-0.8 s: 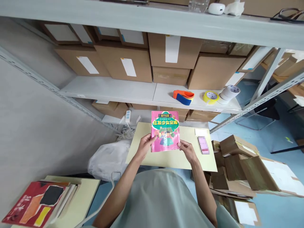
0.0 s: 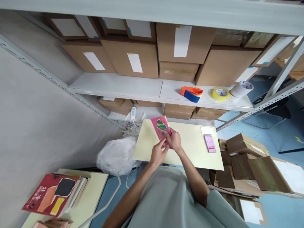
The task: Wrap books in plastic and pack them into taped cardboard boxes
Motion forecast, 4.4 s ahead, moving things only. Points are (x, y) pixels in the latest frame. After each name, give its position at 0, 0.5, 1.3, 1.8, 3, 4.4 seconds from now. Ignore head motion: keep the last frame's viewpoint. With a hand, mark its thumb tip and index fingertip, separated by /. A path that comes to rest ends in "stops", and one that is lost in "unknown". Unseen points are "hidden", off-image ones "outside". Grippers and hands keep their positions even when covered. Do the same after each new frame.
pink children's book: (161, 130) (163, 133) (166, 133) (161, 130) (158, 136) (170, 124)
left hand: (168, 144)/(167, 137) (155, 136)/(156, 133) (171, 144)/(169, 137) (151, 130)/(150, 129) (145, 138)/(147, 136) (168, 139)/(170, 133)
right hand: (165, 131)/(165, 133) (171, 130)/(169, 130) (165, 132)/(166, 135) (170, 128)/(167, 129) (172, 135)/(168, 130) (164, 128)/(164, 128)

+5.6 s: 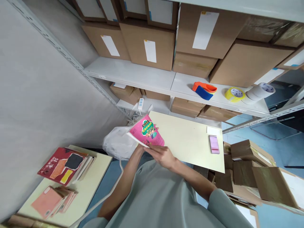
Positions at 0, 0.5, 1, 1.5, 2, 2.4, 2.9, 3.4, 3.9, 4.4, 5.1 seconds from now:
pink children's book: (146, 132) (156, 141) (158, 131) (156, 124) stops
translucent plastic wrapping sheet: hidden hidden hidden hidden hidden hidden hidden (122, 138) (123, 138) (127, 133) (147, 137)
left hand: (157, 131)/(155, 125) (150, 140)/(148, 139) (148, 130)/(150, 127) (133, 135)/(135, 131) (124, 145)/(127, 143) (121, 135)/(124, 135) (125, 144)/(132, 139) (121, 147)/(128, 144) (114, 147)/(121, 143) (117, 143)/(119, 139) (136, 134)/(139, 133)
right hand: (150, 153)/(141, 150) (164, 140)/(164, 140) (164, 133)/(163, 133) (154, 133)/(154, 133) (139, 136)/(139, 137) (130, 135)/(131, 135) (128, 134)/(129, 134) (132, 141)/(132, 137) (136, 138)/(134, 139) (142, 131)/(139, 131) (155, 137)/(159, 137)

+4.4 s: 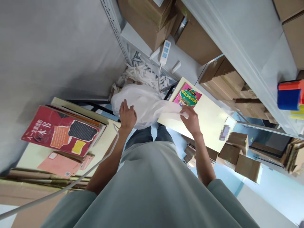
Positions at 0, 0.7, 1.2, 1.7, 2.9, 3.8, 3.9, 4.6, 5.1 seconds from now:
translucent plastic wrapping sheet: (159, 109) (184, 122) (196, 127) (199, 127) (197, 123) (204, 119) (204, 119) stops
left hand: (136, 111)/(135, 106) (167, 111)/(169, 109) (184, 115)/(185, 113) (188, 116)/(188, 113) (188, 110)/(186, 109) (200, 110)/(197, 105) (202, 115)/(201, 110) (200, 119)/(198, 110) (199, 120)/(198, 110)
right hand: (183, 115)/(179, 114) (201, 131)/(200, 127) (212, 134)/(212, 133) (209, 136)/(210, 135) (209, 130)/(211, 129) (215, 120)/(219, 116) (210, 119)/(212, 114) (207, 125)/(211, 121) (204, 122)/(208, 116)

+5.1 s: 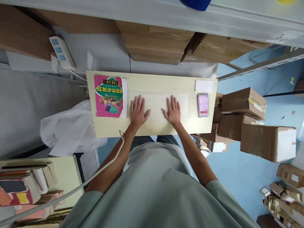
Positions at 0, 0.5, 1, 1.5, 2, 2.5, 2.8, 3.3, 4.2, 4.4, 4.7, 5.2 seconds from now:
pink children's book: (110, 96) (110, 96) (110, 96) (111, 96) (107, 92) (169, 106) (170, 110) (162, 107) (159, 108) stops
left hand: (151, 110)/(145, 98) (151, 110)/(143, 97) (151, 110)/(143, 98) (115, 97)/(95, 96) (100, 96)/(94, 100) (160, 109)/(157, 111) (163, 112)/(159, 115) (154, 112)/(152, 113) (150, 111)/(148, 110) (155, 114)/(154, 108) (168, 122)/(174, 113) (168, 124)/(168, 123)

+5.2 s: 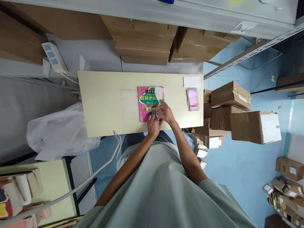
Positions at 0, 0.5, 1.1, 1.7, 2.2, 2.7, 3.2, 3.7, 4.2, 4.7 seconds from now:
pink children's book: (151, 104) (151, 104) (152, 103) (148, 103) (135, 101) (125, 107) (124, 104) (119, 100) (103, 95) (106, 98)
translucent plastic wrapping sheet: (143, 104) (143, 104) (144, 104) (140, 103) (132, 104) (121, 107) (122, 105) (116, 100) (101, 95) (104, 98)
left hand: (161, 119)/(161, 119) (163, 116)/(163, 109) (166, 106)/(164, 104) (158, 112)/(158, 106) (130, 114)/(133, 111) (116, 118)/(115, 115) (116, 114)/(111, 106) (108, 107)/(105, 98) (94, 104)/(91, 95) (73, 134)/(76, 130)
right hand: (155, 109)/(157, 111) (159, 101)/(158, 102) (159, 93)/(159, 91) (160, 101)/(156, 99) (141, 93)/(139, 85) (117, 95)/(114, 88) (135, 103)/(135, 91) (132, 109)/(133, 99) (119, 104)/(121, 94) (102, 113)/(107, 108)

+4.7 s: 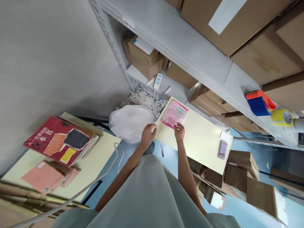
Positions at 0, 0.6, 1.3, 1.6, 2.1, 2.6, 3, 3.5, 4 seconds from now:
left hand: (155, 128)/(157, 127) (100, 195)/(106, 188) outside outside outside outside unknown
right hand: (175, 125)/(176, 123) (132, 165)/(132, 159) outside outside outside unknown

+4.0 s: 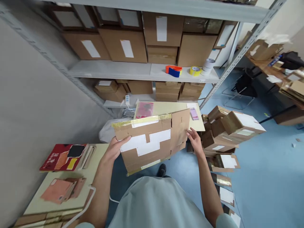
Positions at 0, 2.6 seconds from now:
cardboard box with white labels: (152, 141) (171, 81)
left hand: (131, 137)/(131, 133) (156, 93)/(155, 95)

